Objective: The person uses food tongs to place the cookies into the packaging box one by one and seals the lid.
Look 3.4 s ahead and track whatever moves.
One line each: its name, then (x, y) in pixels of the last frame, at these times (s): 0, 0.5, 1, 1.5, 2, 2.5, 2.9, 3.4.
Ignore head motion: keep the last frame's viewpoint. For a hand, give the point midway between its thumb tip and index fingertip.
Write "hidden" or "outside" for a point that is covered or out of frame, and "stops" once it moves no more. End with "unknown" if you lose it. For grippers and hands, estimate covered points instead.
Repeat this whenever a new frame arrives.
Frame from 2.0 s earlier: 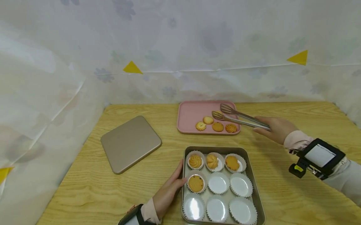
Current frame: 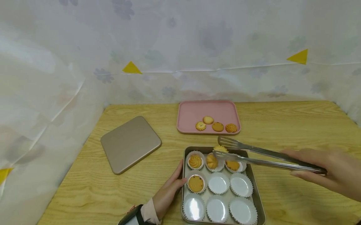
metal food tongs: (269, 158) (267, 180) (264, 184) (263, 182) (264, 179) (255, 156) (240, 130) hidden
yellow flower-shaped cookie: (221, 151) (218, 178) (217, 183) stops
right hand: (288, 162) (285, 182) (282, 186) (281, 184) (283, 181) (275, 158) (257, 134) unknown

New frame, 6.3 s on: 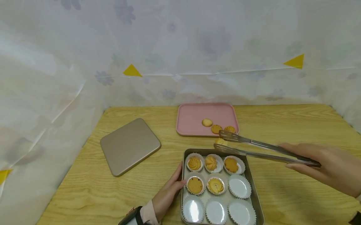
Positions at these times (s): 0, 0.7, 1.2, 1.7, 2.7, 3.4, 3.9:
metal food tongs: (265, 151) (291, 180) (289, 187) (282, 186) (285, 174) (252, 133) (237, 126)
yellow flower-shaped cookie: (222, 143) (237, 174) (240, 183) (237, 185) stops
right hand: (286, 157) (309, 183) (308, 191) (298, 189) (302, 173) (269, 137) (252, 129)

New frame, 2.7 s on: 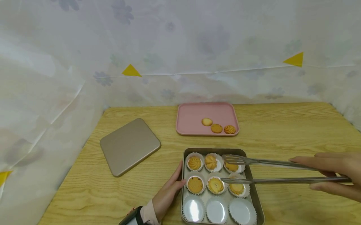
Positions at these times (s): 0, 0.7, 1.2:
metal food tongs: (285, 173) (251, 132) (237, 125)
right hand: (302, 172) (269, 135) (252, 128)

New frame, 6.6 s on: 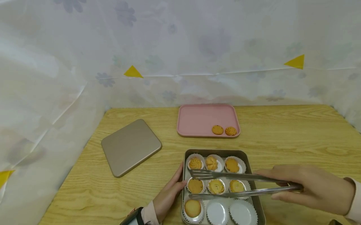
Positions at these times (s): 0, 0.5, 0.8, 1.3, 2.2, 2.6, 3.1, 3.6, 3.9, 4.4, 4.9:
metal food tongs: (245, 185) (254, 141) (254, 132) (250, 131) (247, 131) (246, 131) (247, 132) (250, 138) (254, 146) (256, 158) (261, 180)
brown chocolate chip cookie: (218, 129) (218, 129) (218, 129) (218, 129) (219, 128) (219, 128) (217, 128) (215, 132) (214, 144) (212, 157) (214, 185)
right hand: (267, 183) (273, 145) (271, 136) (265, 136) (260, 136) (260, 136) (262, 137) (267, 141) (272, 150) (276, 160) (281, 179)

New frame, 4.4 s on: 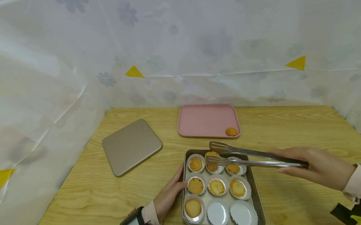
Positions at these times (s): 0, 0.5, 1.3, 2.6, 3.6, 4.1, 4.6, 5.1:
metal food tongs: (257, 158) (261, 181) (262, 200) (263, 189) (261, 138) (262, 135) stops
brown chocolate chip cookie: (213, 157) (214, 185) (217, 210) stops
right hand: (277, 161) (281, 180) (282, 196) (284, 184) (277, 143) (276, 140) (274, 139) (274, 138)

